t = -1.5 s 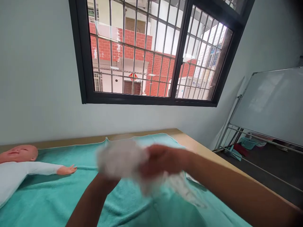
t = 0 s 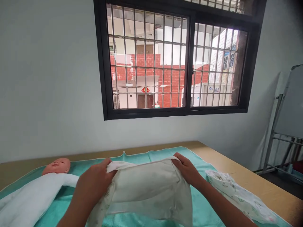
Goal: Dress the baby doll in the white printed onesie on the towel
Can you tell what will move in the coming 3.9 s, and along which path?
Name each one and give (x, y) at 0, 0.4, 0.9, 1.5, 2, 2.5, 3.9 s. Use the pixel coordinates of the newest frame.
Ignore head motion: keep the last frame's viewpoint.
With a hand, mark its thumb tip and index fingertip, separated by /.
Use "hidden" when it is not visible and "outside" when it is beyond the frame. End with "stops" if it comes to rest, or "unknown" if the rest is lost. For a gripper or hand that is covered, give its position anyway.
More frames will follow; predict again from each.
white printed baby top: (144, 189) (141, 189) (141, 187) (148, 188) (151, 189) (150, 195) (151, 196)
left hand: (113, 167)/(112, 169) (116, 174)/(113, 167) (110, 187)/(111, 185) (117, 174)/(119, 172) (137, 218)/(140, 213) (132, 218)/outside (137, 222)/outside
right hand: (171, 159)/(177, 167) (159, 156)/(160, 159) (172, 177)/(172, 177) (180, 172)/(179, 176) (176, 174)/(173, 172) (182, 177)/(178, 175) (171, 189)/(174, 192)

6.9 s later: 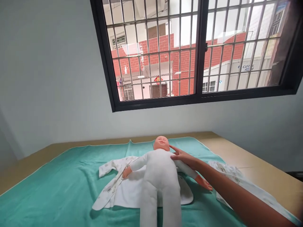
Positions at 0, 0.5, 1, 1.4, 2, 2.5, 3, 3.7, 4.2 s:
white printed baby top: (135, 188) (135, 188) (135, 188) (130, 177) (121, 182) (118, 180) (109, 178) (108, 170) (108, 163)
baby doll: (161, 173) (155, 173) (154, 175) (149, 173) (147, 173) (147, 173) (137, 177) (135, 182) (133, 180)
right hand: (171, 157)/(169, 146) (166, 157)/(163, 147) (146, 162)/(147, 157) (139, 164)/(141, 159) (144, 162)/(142, 156) (137, 157)/(136, 153) (127, 161)/(128, 158) (129, 161)/(128, 156) (126, 159)/(125, 155)

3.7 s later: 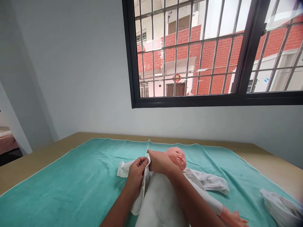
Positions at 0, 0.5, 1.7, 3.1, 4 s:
white printed baby top: (142, 186) (143, 178) (145, 195) (184, 209) (195, 210)
baby doll: (162, 197) (158, 192) (159, 189) (153, 192) (151, 189)
left hand: (150, 160)/(150, 161) (148, 157)/(147, 157) (152, 166)/(151, 158) (174, 199)/(179, 184) (180, 171)/(179, 163)
right hand: (152, 166)/(150, 160) (147, 163)/(147, 158) (165, 169)/(169, 172) (200, 169)/(199, 172) (189, 187)/(193, 186)

